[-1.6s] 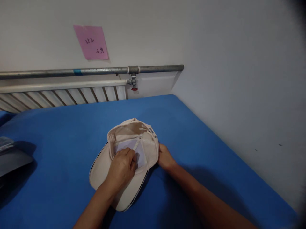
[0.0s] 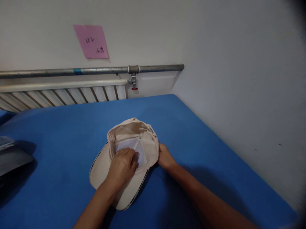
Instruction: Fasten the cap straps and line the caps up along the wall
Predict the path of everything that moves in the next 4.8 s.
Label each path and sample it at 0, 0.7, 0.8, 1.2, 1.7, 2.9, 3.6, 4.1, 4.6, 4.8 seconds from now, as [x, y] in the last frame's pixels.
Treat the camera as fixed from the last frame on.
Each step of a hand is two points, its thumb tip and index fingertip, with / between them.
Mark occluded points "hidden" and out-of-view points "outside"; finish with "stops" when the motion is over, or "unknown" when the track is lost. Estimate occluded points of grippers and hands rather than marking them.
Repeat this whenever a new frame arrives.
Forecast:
left hand: [135, 155]/[134, 161] [132, 159]/[135, 162] [132, 159]/[135, 162] [132, 160]/[135, 162] [131, 158]/[135, 162] [135, 155]/[134, 161] [132, 157]/[134, 162] [132, 158]/[134, 162] [135, 155]/[135, 160] [135, 154]/[135, 159]

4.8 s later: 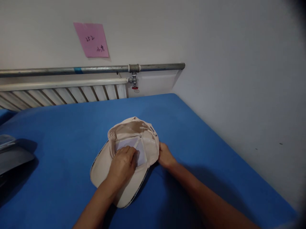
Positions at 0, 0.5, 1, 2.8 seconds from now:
beige baseball cap: [129, 154] [129, 154] [129, 154] [118, 156]
right hand: [146, 147]/[143, 145] [146, 148]/[143, 146] [146, 147]/[143, 148] [148, 139]/[142, 145]

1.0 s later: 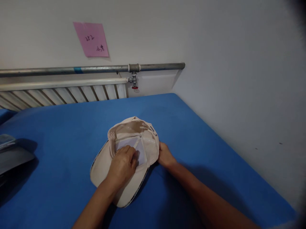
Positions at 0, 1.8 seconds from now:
beige baseball cap: [129, 154] [118, 156]
right hand: [146, 147]/[143, 147] [148, 138]/[142, 145]

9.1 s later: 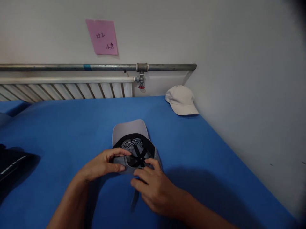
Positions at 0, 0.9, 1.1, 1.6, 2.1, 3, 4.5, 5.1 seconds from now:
left hand: [125, 167]/[132, 155] [129, 160]/[129, 156] [130, 164]/[132, 157] [133, 163]/[132, 158] [136, 161]/[132, 158] [136, 162]/[133, 160] [138, 166]/[134, 164] [135, 168]/[130, 171]
right hand: [139, 191]/[131, 190] [146, 164]/[146, 164] [145, 158]/[145, 159] [143, 160]/[144, 166] [143, 161]/[144, 166] [143, 160]/[144, 165] [142, 170]/[142, 167] [137, 179]/[137, 169]

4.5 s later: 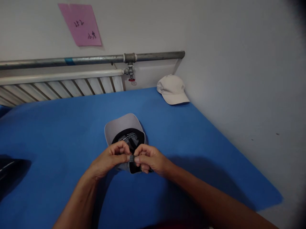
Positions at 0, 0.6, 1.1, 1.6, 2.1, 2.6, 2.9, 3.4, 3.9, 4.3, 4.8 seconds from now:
left hand: [132, 156]/[128, 155] [128, 158]/[125, 161] [124, 165]/[121, 167] [117, 167]/[116, 168] [129, 168]/[133, 162] [129, 167]/[131, 165] [132, 166]/[132, 164] [135, 172]/[136, 170] [133, 168]/[133, 168] [130, 160]/[130, 160] [130, 164]/[128, 166]
right hand: [136, 159]/[136, 156] [131, 167]/[130, 158] [132, 169]/[130, 166] [131, 173]/[129, 165] [137, 159]/[138, 161] [138, 162]/[140, 166] [138, 164]/[142, 166] [138, 167]/[143, 169] [132, 167]/[135, 164] [131, 170]/[129, 162] [132, 171]/[129, 163]

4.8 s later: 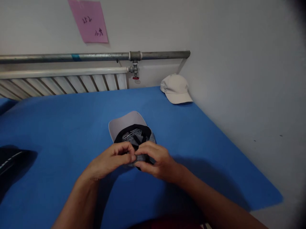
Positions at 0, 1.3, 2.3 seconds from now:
left hand: [135, 157]/[132, 159] [136, 163]/[136, 160] [126, 157]/[135, 148]
right hand: [136, 164]/[134, 156] [144, 155]/[141, 156] [157, 148]/[157, 150]

